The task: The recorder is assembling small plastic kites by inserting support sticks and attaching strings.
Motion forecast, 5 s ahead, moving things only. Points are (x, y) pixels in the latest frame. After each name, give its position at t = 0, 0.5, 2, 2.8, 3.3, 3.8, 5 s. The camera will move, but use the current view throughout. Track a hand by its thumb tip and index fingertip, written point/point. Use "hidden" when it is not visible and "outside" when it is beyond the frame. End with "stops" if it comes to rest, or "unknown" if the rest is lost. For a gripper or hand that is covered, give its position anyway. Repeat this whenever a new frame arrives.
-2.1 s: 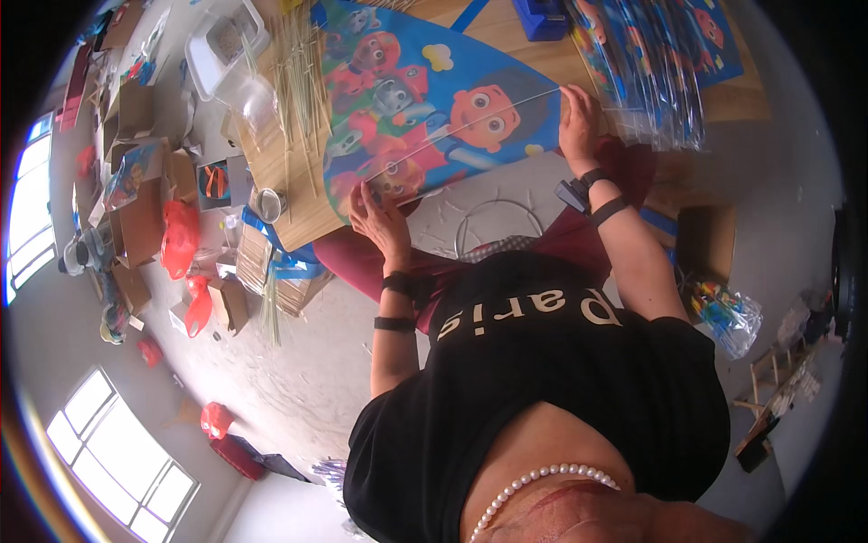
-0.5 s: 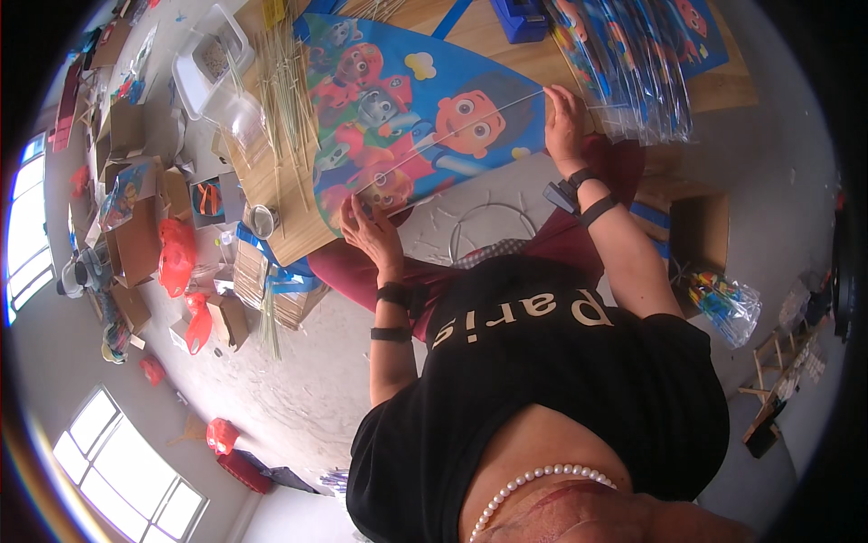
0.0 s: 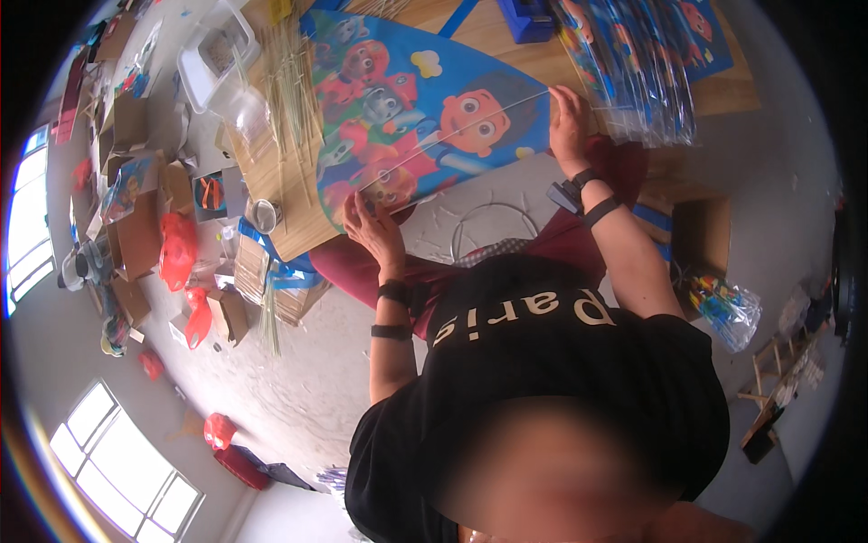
thin kite support stick: (450, 132) (450, 132) (474, 151) stops
strip of clear tape: hidden hidden (549, 37) (569, 150) (564, 152) (483, 176) (445, 176)
right hand: (560, 108)/(553, 88) (560, 108)/(553, 87) (553, 48)/(552, 50) (597, 275)/(595, 274) (598, 271)/(596, 272) (600, 210)/(601, 207) (574, 112)/(571, 112)

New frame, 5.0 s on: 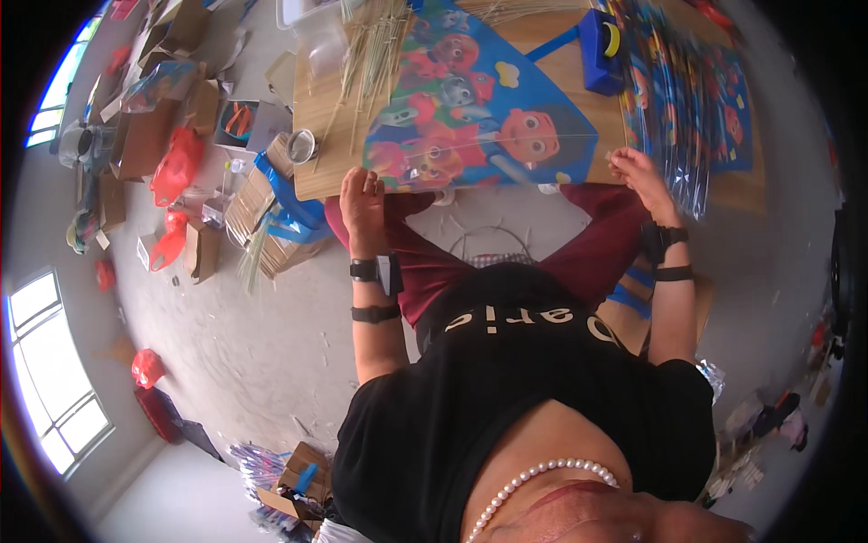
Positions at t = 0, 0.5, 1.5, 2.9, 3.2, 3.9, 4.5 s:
thin kite support stick: (481, 140) (494, 139) (506, 143) (514, 128) (515, 132) (518, 128) (520, 125)
strip of clear tape: (492, 172) (514, 155) hidden hidden hidden hidden hidden
left hand: (356, 172)/(357, 167) (415, 170)/(414, 159) (512, 145)/(546, 155) (503, 148)/(536, 151) (510, 150)/(544, 156) (508, 144)/(550, 154) (520, 142)/(547, 145)
right hand: (615, 161)/(612, 161) (617, 157)/(617, 160) (573, 192)/(579, 187) (309, 347)/(294, 346) (346, 330)/(326, 318) (297, 357)/(281, 344) (337, 383)/(313, 372)

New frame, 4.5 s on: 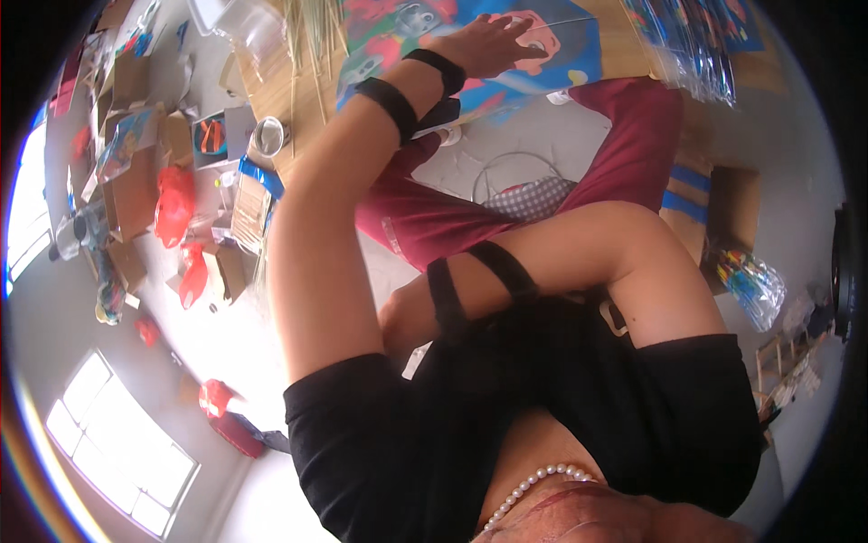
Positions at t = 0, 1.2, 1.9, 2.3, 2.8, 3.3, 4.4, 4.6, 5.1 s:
thin kite support stick: (502, 34) (469, 55) (502, 42) (499, 40) (504, 40) (502, 41) (509, 44) stops
strip of clear tape: hidden (657, 127) (716, 144) (719, 154) (712, 151) (712, 133) (735, 147) (735, 154) (733, 159)
left hand: (508, 52)/(542, 48) (374, 129)/(367, 112) (457, 76)/(451, 57) (489, 58)/(484, 39) (483, 47)/(480, 28) (503, 49)/(502, 32) (619, 128)/(636, 93) (608, 105)/(614, 94) (606, 80)/(609, 73)
right hand: (380, 387)/(353, 380) (820, 229)/(810, 180) (823, 230)/(816, 213) (819, 232)/(811, 207) (810, 223)/(802, 176) (809, 204)/(800, 182) unknown

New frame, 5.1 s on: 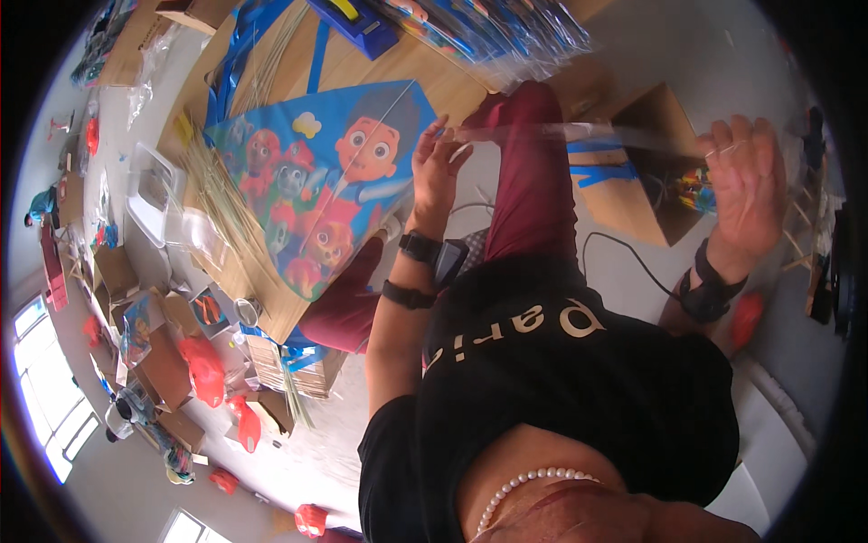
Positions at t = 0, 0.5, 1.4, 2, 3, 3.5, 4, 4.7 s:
strip of clear tape: (576, 133) (626, 131) (685, 154) (674, 138) (591, 130) (565, 116) (559, 95) (419, 199)
left hand: (448, 134)/(452, 122) (486, 134)/(488, 122) (581, 143)/(582, 146) (547, 126)/(547, 112) (476, 88)/(457, 65) (471, 90)/(451, 68) (441, 69)/(422, 48) (304, 268)/(281, 265)
right hand: (766, 176)/(751, 151) (780, 163)/(767, 134) (822, 186)/(812, 175) (820, 216)/(814, 182) (683, 186)/(675, 190) (652, 162)/(646, 163) (660, 145)/(653, 143) (564, 138)/(561, 138)

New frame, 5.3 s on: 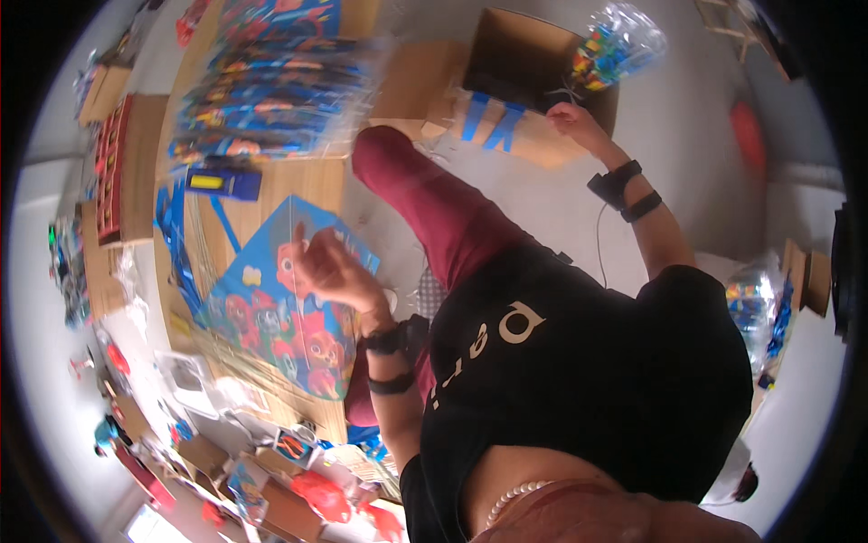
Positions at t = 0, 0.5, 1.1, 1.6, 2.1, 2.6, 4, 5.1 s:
strip of clear tape: (427, 174) (528, 128) (522, 139) (531, 138) (536, 139) (534, 143) (516, 134) hidden
left hand: (327, 235)/(300, 229) (451, 139)/(431, 126) (452, 156)/(439, 142) (459, 168)/(456, 154) (468, 177)/(463, 166) (469, 179)/(465, 180) (466, 195)/(454, 188) (482, 181)/(475, 175)
right hand: (548, 123)/(545, 120) (616, 128)/(617, 128) (609, 136)/(606, 133) (621, 134)/(617, 133) (622, 126)/(622, 124) (584, 139)/(585, 137) stops

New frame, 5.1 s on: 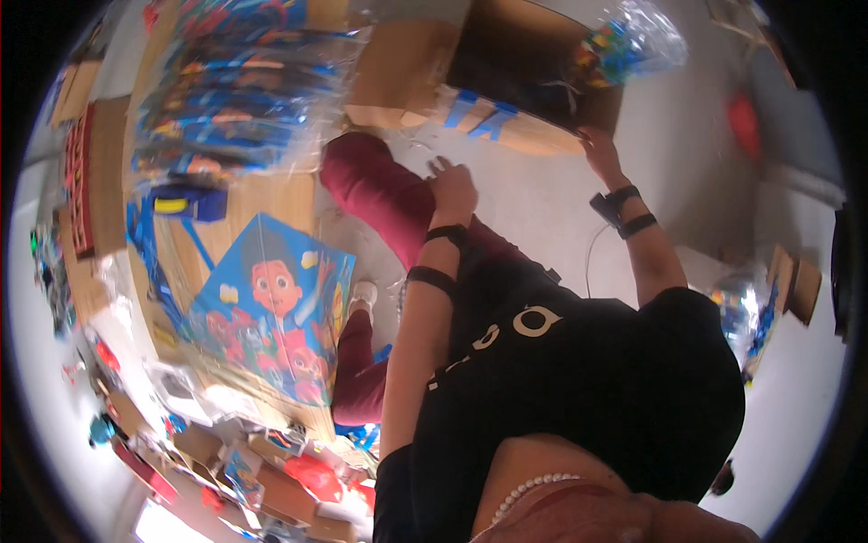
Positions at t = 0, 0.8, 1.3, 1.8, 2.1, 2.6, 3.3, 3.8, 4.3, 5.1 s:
thin kite support stick: (275, 312) (275, 312) (277, 302) (278, 297) (280, 296) (278, 294) (285, 304) (290, 292) (286, 289) (289, 283)
left hand: (469, 181)/(461, 173) (301, 332)/(289, 328) (286, 299)/(268, 300) (285, 288)/(270, 289) (286, 291)/(271, 291) (286, 290)/(276, 290) (286, 290)/(271, 290) (255, 378)/(242, 389) (239, 464)/(240, 479) (243, 486)/(241, 499)
right hand: (586, 142)/(584, 131) (330, 211)/(310, 211) (280, 200)/(254, 204) (292, 189)/(262, 192) (293, 193)/(263, 196) (290, 191)/(261, 198) (289, 187)/(261, 195) (290, 177)/(265, 184) (286, 175)/(264, 181) (285, 171)/(264, 176)

